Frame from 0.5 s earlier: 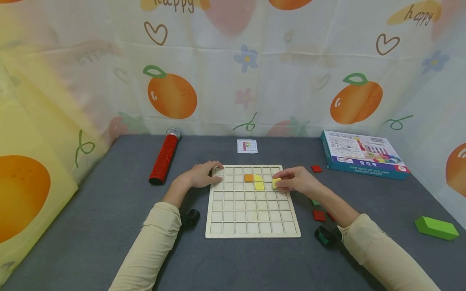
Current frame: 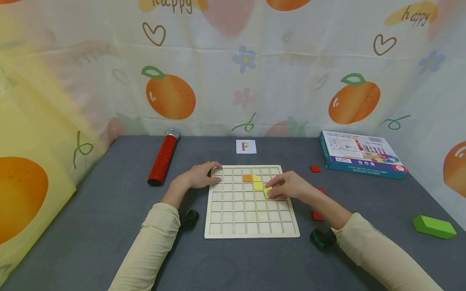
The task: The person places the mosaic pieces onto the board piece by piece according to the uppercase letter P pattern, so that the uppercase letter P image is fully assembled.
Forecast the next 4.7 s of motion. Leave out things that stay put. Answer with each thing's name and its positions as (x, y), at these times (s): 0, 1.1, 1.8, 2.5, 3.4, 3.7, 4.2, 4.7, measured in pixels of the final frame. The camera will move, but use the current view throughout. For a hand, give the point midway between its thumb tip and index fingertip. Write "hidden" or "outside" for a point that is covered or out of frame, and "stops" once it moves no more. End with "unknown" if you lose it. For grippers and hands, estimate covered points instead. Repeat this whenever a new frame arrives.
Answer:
right hand: (262, 191) (255, 191) (256, 190) (259, 183) (286, 183) (295, 190) (303, 196) (305, 198)

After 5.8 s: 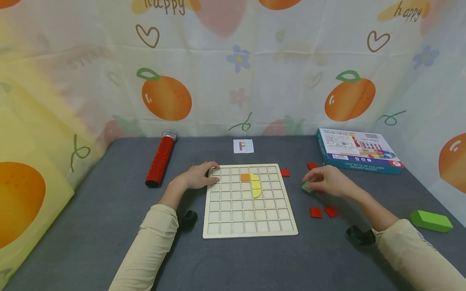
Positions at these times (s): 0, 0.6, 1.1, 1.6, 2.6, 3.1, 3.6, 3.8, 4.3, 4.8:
green square tile: (307, 187) (287, 186) (269, 186) (257, 189) (249, 191) (247, 193) stops
right hand: (300, 185) (283, 183) (266, 184) (254, 186) (245, 188) (243, 190) (243, 191) (243, 190) (244, 187) (252, 180)

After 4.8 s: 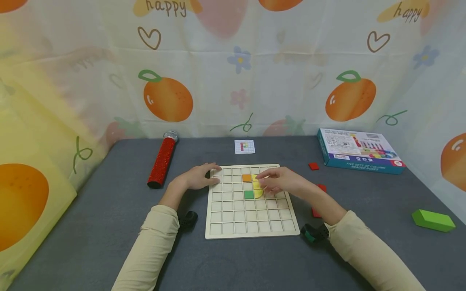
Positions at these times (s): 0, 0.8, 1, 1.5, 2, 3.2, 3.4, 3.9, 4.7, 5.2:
red square tile: (321, 188) (321, 188) (321, 188) (321, 188) (321, 188) (323, 186) (320, 178) (304, 175) (275, 176) (262, 176)
right hand: (253, 180) (287, 165) (295, 163) (306, 167) (310, 181) (312, 183) (312, 179) (298, 175) (271, 174) (259, 174)

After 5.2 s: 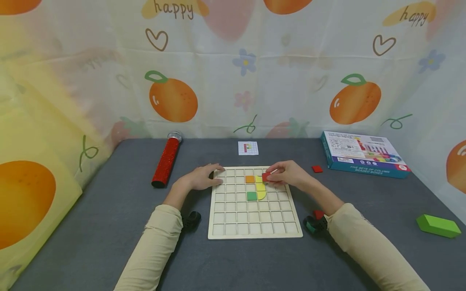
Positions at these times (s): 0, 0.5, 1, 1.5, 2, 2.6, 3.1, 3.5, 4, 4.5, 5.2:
red square tile: (266, 177) (257, 178) (248, 178) (243, 178) stops
right hand: (263, 175) (254, 175) (245, 175) (238, 175) (235, 176) (235, 173) (238, 172) (246, 170) (267, 167) (282, 175) (297, 192)

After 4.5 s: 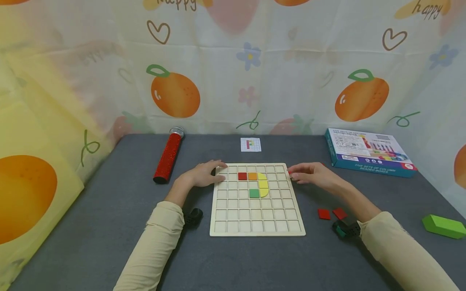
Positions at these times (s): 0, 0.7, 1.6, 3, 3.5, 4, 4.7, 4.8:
red square tile: (324, 214) (324, 214) (323, 213) (314, 192) (301, 187) (288, 187) (271, 186) (269, 186)
right hand: (285, 173) (301, 190) (310, 205) (306, 193) (294, 185) (282, 184) (267, 184) (265, 184)

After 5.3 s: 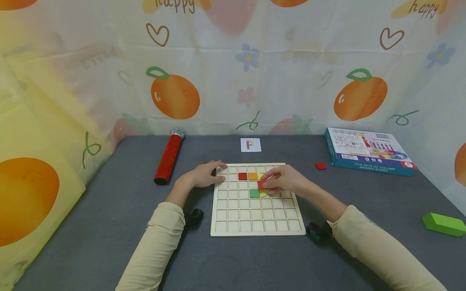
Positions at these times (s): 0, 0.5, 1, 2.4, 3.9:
red square tile: (262, 185) (256, 184) (252, 182) (244, 184) (243, 184)
right hand: (257, 183) (252, 182) (248, 180) (239, 182) (269, 171)

